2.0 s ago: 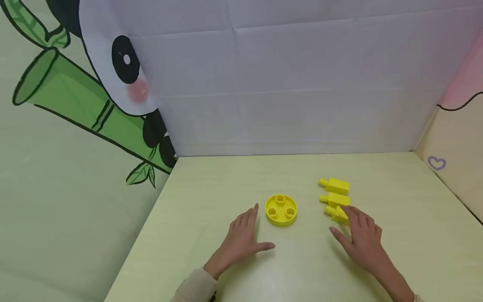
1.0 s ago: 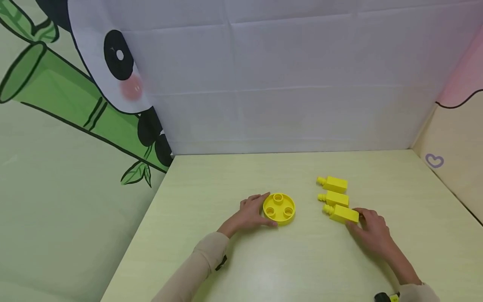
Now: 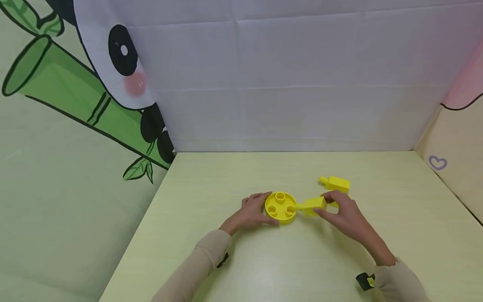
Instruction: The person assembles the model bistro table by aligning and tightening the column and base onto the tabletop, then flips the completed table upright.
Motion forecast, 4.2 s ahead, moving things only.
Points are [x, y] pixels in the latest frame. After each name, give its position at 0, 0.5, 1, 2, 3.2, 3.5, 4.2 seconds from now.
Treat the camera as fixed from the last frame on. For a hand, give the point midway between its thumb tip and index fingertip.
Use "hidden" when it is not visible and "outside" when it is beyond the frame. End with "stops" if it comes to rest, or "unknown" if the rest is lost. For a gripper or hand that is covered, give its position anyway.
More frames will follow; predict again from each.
yellow plastic table leg: [312, 206] [300, 204] [291, 200] [291, 200] [295, 200] stops
right hand: [311, 205] [295, 201] [281, 193] [285, 195] [289, 195] [289, 199] [291, 202]

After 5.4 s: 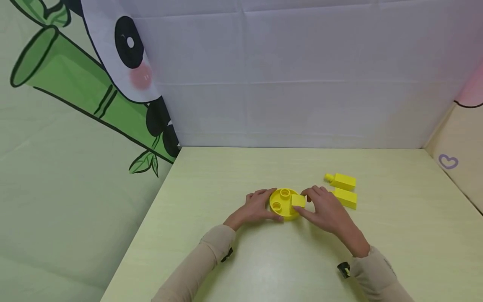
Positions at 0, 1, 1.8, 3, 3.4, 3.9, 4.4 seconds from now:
right hand: [291, 203] [288, 202] [285, 198] [288, 195] [288, 193] [292, 193] [293, 194]

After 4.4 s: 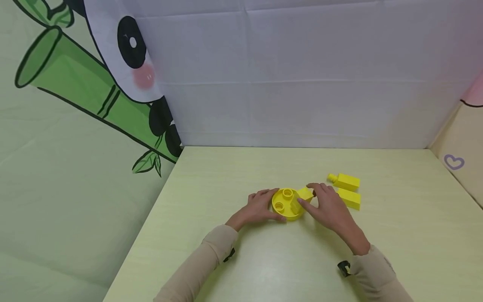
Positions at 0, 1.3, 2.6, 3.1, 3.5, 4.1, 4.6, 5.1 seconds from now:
yellow plastic table leg: [347, 198] [347, 198] [347, 198] [343, 196] [335, 190] [304, 183] [295, 186] [291, 185]
right hand: [296, 194] [299, 202] [348, 198] [345, 200] [335, 191] [302, 179] [289, 181] [281, 180]

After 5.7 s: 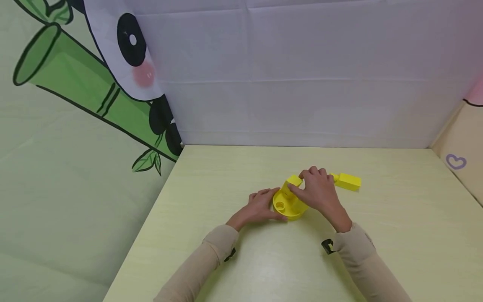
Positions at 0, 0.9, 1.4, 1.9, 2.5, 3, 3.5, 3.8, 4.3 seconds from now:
right hand: [288, 184] [284, 186] [283, 187] [278, 183] [278, 181] [279, 178] [281, 176] [286, 178] [290, 180]

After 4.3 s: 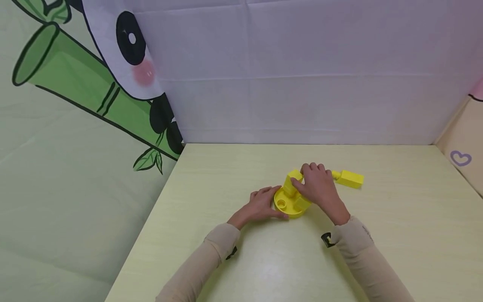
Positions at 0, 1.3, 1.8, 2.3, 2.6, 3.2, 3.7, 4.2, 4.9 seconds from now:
right hand: [291, 178] [290, 184] [288, 188] [285, 186] [285, 187] [282, 184] [282, 181] [281, 179] [285, 181]

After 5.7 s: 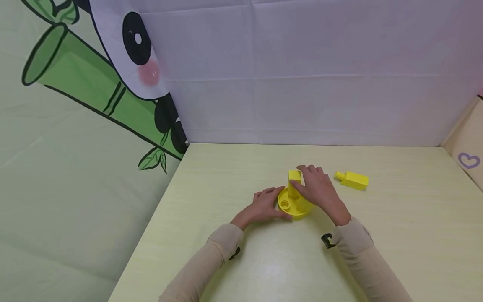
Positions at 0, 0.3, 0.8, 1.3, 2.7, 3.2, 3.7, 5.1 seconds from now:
yellow plastic table leg: [352, 180] [352, 180] [352, 180] [352, 180] [346, 182] [319, 176] [291, 194] [281, 195]
right hand: [288, 175] [288, 177] [288, 176] [319, 172] [347, 181] [316, 173] [285, 191] [274, 190]

